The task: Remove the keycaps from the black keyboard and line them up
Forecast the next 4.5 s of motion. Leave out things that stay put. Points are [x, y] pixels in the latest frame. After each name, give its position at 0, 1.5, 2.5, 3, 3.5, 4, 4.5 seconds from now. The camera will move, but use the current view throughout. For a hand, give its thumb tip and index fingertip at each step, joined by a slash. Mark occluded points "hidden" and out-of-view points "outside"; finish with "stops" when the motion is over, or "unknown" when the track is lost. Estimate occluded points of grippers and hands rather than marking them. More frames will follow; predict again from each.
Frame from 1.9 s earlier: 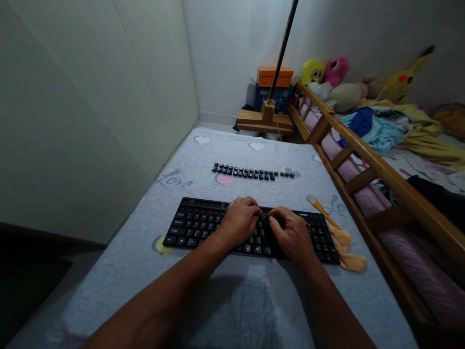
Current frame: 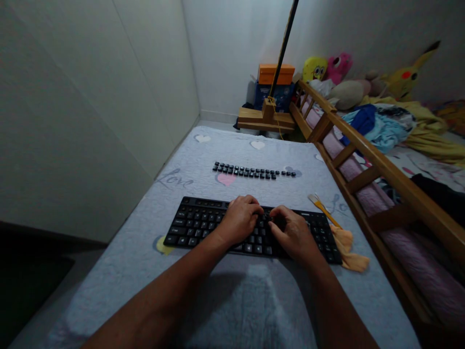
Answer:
wire keycap puller with black handle: [280, 220] [280, 214] [279, 212] [281, 209] [281, 210] [285, 210] [279, 212]
left hand: [256, 215]/[264, 216] [256, 215]/[263, 214] [259, 217]/[263, 214] [259, 217]/[263, 215] [263, 221]/[264, 215] [263, 216]/[263, 212] [262, 214]/[265, 209]
right hand: [273, 223]/[271, 220] [271, 216]/[268, 216] [270, 215]/[268, 215] [271, 213]/[269, 213] [270, 213]/[268, 213] [277, 208]/[271, 213] [269, 212]/[264, 209]

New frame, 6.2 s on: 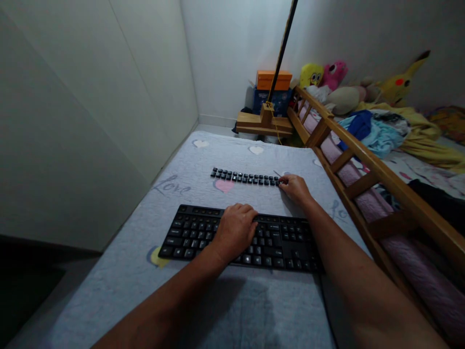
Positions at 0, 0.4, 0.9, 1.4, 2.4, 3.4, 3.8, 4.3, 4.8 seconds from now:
wire keycap puller with black handle: [284, 180] [285, 179] [308, 213] [292, 231] [293, 233] [294, 231] [297, 229] [296, 229] [293, 232]
right hand: [281, 185]/[278, 182] [281, 183]/[279, 181] [308, 201]/[297, 208] [282, 226]/[280, 231] [283, 229]/[280, 233] [285, 225]/[280, 228] [289, 223]/[284, 230] [286, 224]/[283, 230] [283, 229]/[281, 230]

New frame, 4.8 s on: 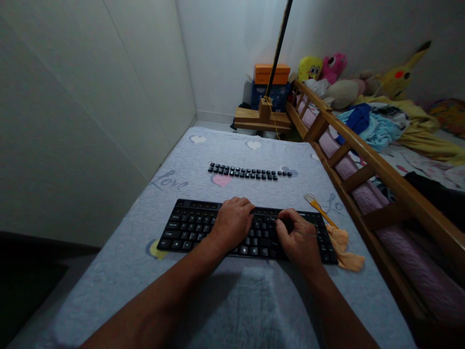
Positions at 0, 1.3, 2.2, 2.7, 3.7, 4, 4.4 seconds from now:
wire keycap puller with black handle: [288, 223] [287, 219] [288, 209] [290, 208] [296, 210] [293, 214] [292, 208]
wide black keycap: [266, 216] [266, 216] [266, 216] [266, 216] [266, 216] [266, 216] [274, 207]
left hand: [253, 216]/[255, 212] [252, 215]/[255, 213] [252, 216]/[256, 213] [254, 217]/[256, 213] [266, 220]/[265, 215] [265, 219]/[264, 214] [261, 217]/[264, 207]
right hand: [279, 220]/[278, 222] [278, 221]/[276, 220] [278, 214]/[275, 214] [278, 212]/[277, 212] [291, 211]/[285, 215] [286, 214]/[274, 206] [281, 209]/[275, 205]

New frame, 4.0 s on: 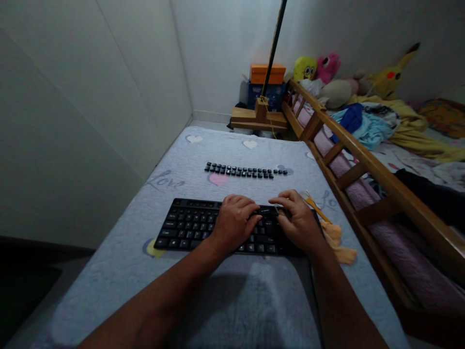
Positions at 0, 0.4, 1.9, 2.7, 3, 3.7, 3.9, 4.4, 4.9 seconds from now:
wire keycap puller with black handle: [288, 210] [288, 205] [286, 173] [328, 203] [311, 207] [276, 218] [256, 217] [189, 210] [181, 216]
wide black keycap: [265, 209] [269, 204] [278, 176] stops
left hand: [261, 216]/[260, 211] [258, 214]/[260, 205] [251, 214]/[253, 210] [242, 209]/[246, 204] [207, 201]/[210, 196] [176, 195]/[181, 192] [176, 197]/[181, 194] [175, 202]/[181, 197] [173, 201]/[181, 197]
right hand: [281, 211]/[270, 203] [277, 206]/[271, 203] [283, 179]/[280, 175] [334, 189]/[316, 193] [313, 197]/[303, 201] [265, 216]/[266, 210] [243, 218]/[242, 212] [179, 215]/[175, 210] [172, 220]/[168, 214]

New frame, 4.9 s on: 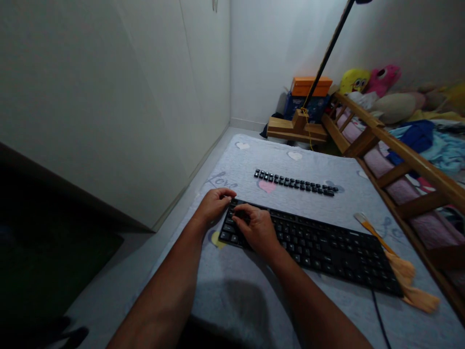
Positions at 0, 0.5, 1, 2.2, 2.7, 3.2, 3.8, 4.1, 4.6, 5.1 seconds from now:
wire keycap puller with black handle: [243, 215] [245, 216] [246, 215] [242, 212] [243, 207] [245, 204] [245, 203] [245, 201] [247, 202] [258, 203]
black keycap: [232, 211] [232, 211] [232, 211] [232, 211] [232, 211] [232, 211] [232, 211] [232, 211] [232, 211] [241, 207]
left hand: [232, 200]/[237, 197] [232, 200]/[237, 197] [233, 200]/[237, 197] [229, 213]/[235, 210] [230, 213]/[233, 210] [230, 217]/[233, 210] [230, 217]/[233, 210] [230, 216]/[233, 210] [231, 214]/[233, 209] [241, 212]/[242, 207]
right hand: [235, 217]/[232, 212] [238, 217]/[234, 213] [239, 216]/[236, 212] [236, 216]/[234, 212] [236, 213]/[235, 210] [236, 211]/[236, 209] [237, 210]/[236, 208] [236, 209]/[237, 206] [238, 208]/[238, 205] [249, 208]/[249, 205]

